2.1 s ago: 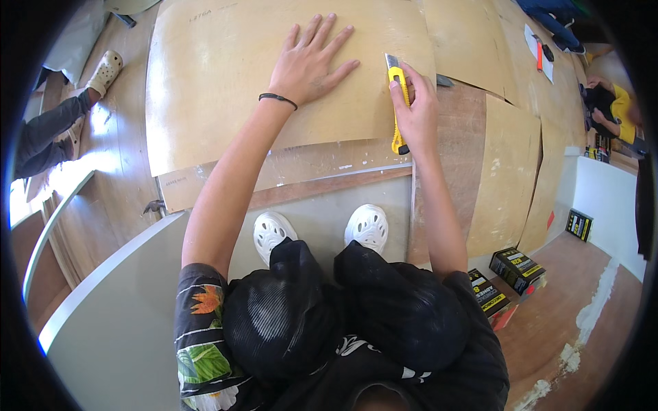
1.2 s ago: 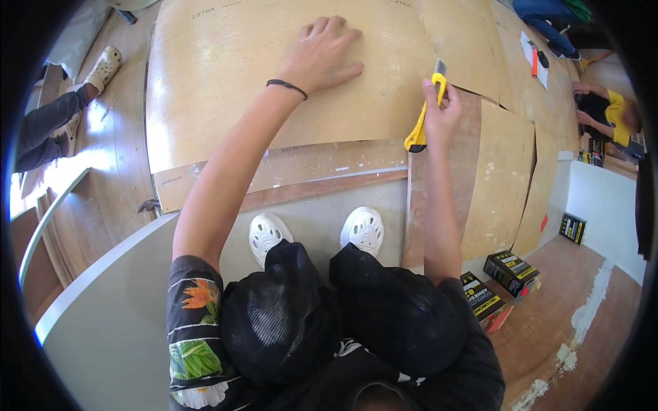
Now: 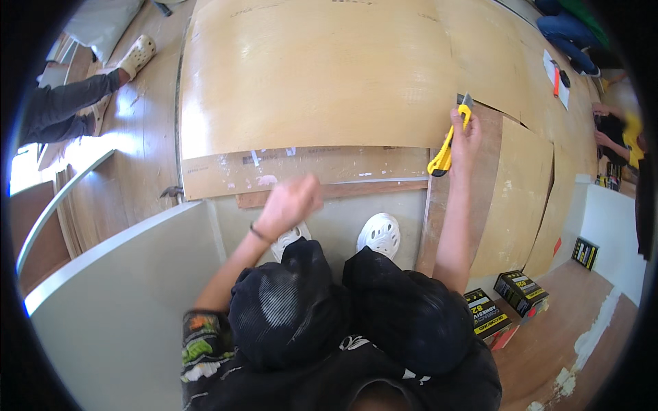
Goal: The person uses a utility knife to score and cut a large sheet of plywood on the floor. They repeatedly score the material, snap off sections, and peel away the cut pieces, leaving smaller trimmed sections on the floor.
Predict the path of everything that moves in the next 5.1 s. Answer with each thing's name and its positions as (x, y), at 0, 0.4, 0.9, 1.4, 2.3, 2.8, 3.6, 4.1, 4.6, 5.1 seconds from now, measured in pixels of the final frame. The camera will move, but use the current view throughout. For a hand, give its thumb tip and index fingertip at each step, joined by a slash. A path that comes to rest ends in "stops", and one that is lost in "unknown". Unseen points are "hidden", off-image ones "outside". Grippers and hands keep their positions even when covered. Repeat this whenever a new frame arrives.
yellow utility knife: (450, 137) (441, 147) (445, 156) (444, 157) (372, 178) (363, 172) (362, 173) (364, 171) (364, 170) (369, 171)
large thin plywood sheet marked L276A: (319, 53) (319, 53) (319, 53) (319, 53) (307, 63) stops
left hand: (313, 195)/(309, 191) (345, 190)/(353, 184) (411, 71)/(410, 69) (403, 142)/(400, 137) (337, 144)/(339, 147) (330, 141)/(339, 142) (322, 141)/(332, 147) stops
right hand: (456, 110)/(457, 113) (444, 120)/(455, 115) (447, 132)/(455, 129) (449, 135)/(457, 129) (363, 170)/(374, 144) (358, 167)/(363, 140) (356, 163)/(358, 138) (356, 163)/(358, 137) (355, 162)/(356, 137) (363, 163)/(367, 137)

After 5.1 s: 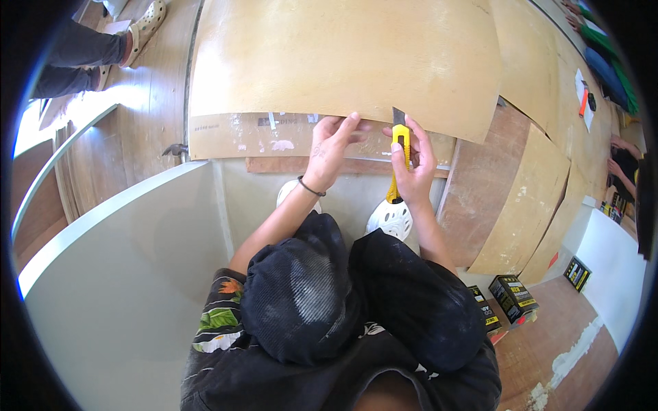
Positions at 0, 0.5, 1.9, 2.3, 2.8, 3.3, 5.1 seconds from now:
yellow utility knife: (400, 154) (404, 154) (410, 157) (416, 157) (417, 171) (412, 168) (488, 189)
large thin plywood sheet marked L276A: (347, 29) (347, 25) (351, 22) (362, 22) (371, 40) stops
left hand: (353, 117)/(361, 121) (368, 121)/(369, 114) (369, 114)/(367, 107) (361, 84)/(358, 78) (427, 53)/(435, 25) (480, 92)/(482, 74) (431, 165)/(455, 142)
right hand: (395, 144)/(403, 117) (400, 143)/(410, 118) (412, 139)/(414, 116) (418, 138)/(422, 116) (415, 154)/(425, 130) (411, 154)/(420, 131) (502, 173)/(499, 162)

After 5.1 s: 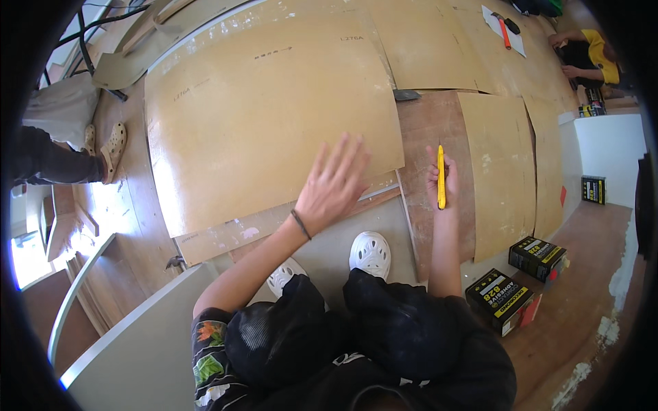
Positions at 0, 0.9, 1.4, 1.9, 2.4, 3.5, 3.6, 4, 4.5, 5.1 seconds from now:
yellow utility knife: (441, 178) (423, 176) (324, 212) (325, 211) (323, 210) (347, 211) (347, 210) (349, 204) (351, 202) (367, 200)
large thin plywood sheet marked L276A: (276, 118) (260, 112) (256, 122) (252, 126) (251, 128) (256, 124) (256, 123) (255, 117) (250, 118) (263, 119)
left hand: (359, 192)/(367, 161) (295, 189)/(294, 184) (282, 192)/(294, 195) (281, 191)/(296, 194) (284, 191)/(298, 193) (282, 206)/(279, 199) (288, 201)/(288, 189) (291, 201)/(290, 194) (295, 185)/(292, 184) (198, 185)/(198, 188)
right hand: (446, 155)/(439, 147) (433, 155)/(439, 147) (320, 206)/(311, 182) (320, 206)/(312, 184) (318, 205)/(310, 182) (337, 196)/(342, 179) (340, 193)/(344, 177) (342, 186)/(345, 172) (344, 185)/(347, 171) (360, 183)/(362, 169)

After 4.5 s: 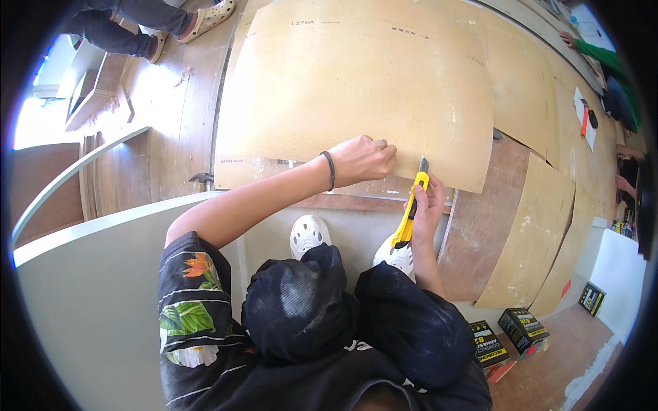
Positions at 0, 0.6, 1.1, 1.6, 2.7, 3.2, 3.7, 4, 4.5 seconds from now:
yellow utility knife: (413, 203) (427, 209) (436, 216) (447, 221) (378, 106) (380, 109) (373, 109) (371, 109) (312, 60)
large thin plywood sheet marked L276A: (362, 82) (378, 90) (374, 99) (358, 99) (325, 80) (325, 80) (342, 85) stops
left hand: (374, 164)/(372, 162) (279, 117)/(277, 120) (185, 135)/(193, 144) (217, 91)/(215, 92) (291, 81)/(291, 65) (268, 74)/(258, 53) (265, 29)/(266, 38) (259, 32)/(260, 39) (258, 43)/(267, 41)
right hand: (416, 186)/(423, 175) (430, 191)/(435, 180) (439, 202)/(444, 190) (451, 202)/(457, 194) (368, 82)/(373, 74) (372, 83)/(374, 76) (365, 91)/(370, 80) (363, 92)/(369, 81) (298, 45)/(302, 36)

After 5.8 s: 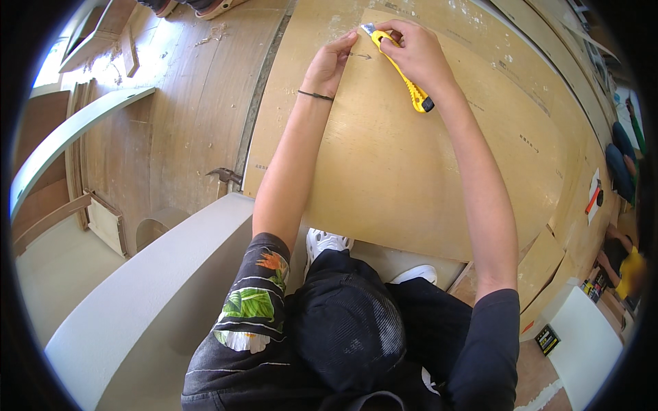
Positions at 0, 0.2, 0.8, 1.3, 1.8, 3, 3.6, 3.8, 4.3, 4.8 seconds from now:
yellow utility knife: (399, 68) (400, 67) (401, 61) (397, 56) (385, 57) (551, 143) (537, 232) (547, 217) stops
large thin plywood sheet marked L276A: (440, 142) (439, 141) (440, 143) (447, 143) (463, 165) (436, 144) (445, 158) (455, 142) (429, 128) (426, 126)
left hand: (354, 33)/(362, 30) (353, 34)/(363, 32) (355, 20)/(353, 30) (329, 24)/(325, 23) (311, 10)/(317, 21) (257, 75)/(252, 65) (282, 119)/(287, 111) (297, 92)/(303, 85) (456, 209)/(470, 177) (269, 145)/(275, 145)
right hand: (381, 41)/(377, 27) (381, 41)/(377, 28) (390, 31)/(386, 20) (394, 27)/(393, 17) (383, 25)/(382, 16) (544, 116)/(546, 124) (540, 206)/(535, 202) (543, 190)/(548, 189) stops

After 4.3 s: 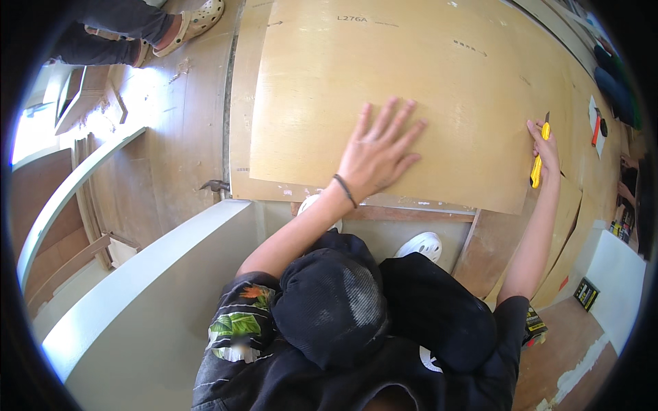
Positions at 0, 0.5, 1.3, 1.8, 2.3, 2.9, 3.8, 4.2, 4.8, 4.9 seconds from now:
yellow utility knife: (541, 152) (542, 152) (542, 153) (539, 155) (533, 165) (520, 167) (521, 143) (501, 129) (415, 141) (413, 147)
large thin plywood sheet marked L276A: (399, 98) (395, 98) (399, 93) (397, 92) (391, 85) (388, 84) (410, 94) (383, 93) (380, 95) (377, 97)
left hand: (418, 155)/(422, 119) (239, 147)/(247, 147) (241, 161)/(223, 135) (257, 107)/(237, 88) (231, 65)/(236, 74) (239, 59)/(233, 51) (251, 66)/(242, 46) (253, 99)/(253, 91) (262, 101)/(252, 96) (264, 99)/(250, 91)
right hand: (527, 121)/(534, 122) (529, 121)/(536, 122) (530, 123)/(538, 124) (527, 127)/(535, 127) (530, 141)/(534, 132) (521, 141)/(521, 137) (519, 133)/(534, 130) (494, 112)/(506, 95) (406, 131)/(410, 102) (404, 134)/(408, 109)

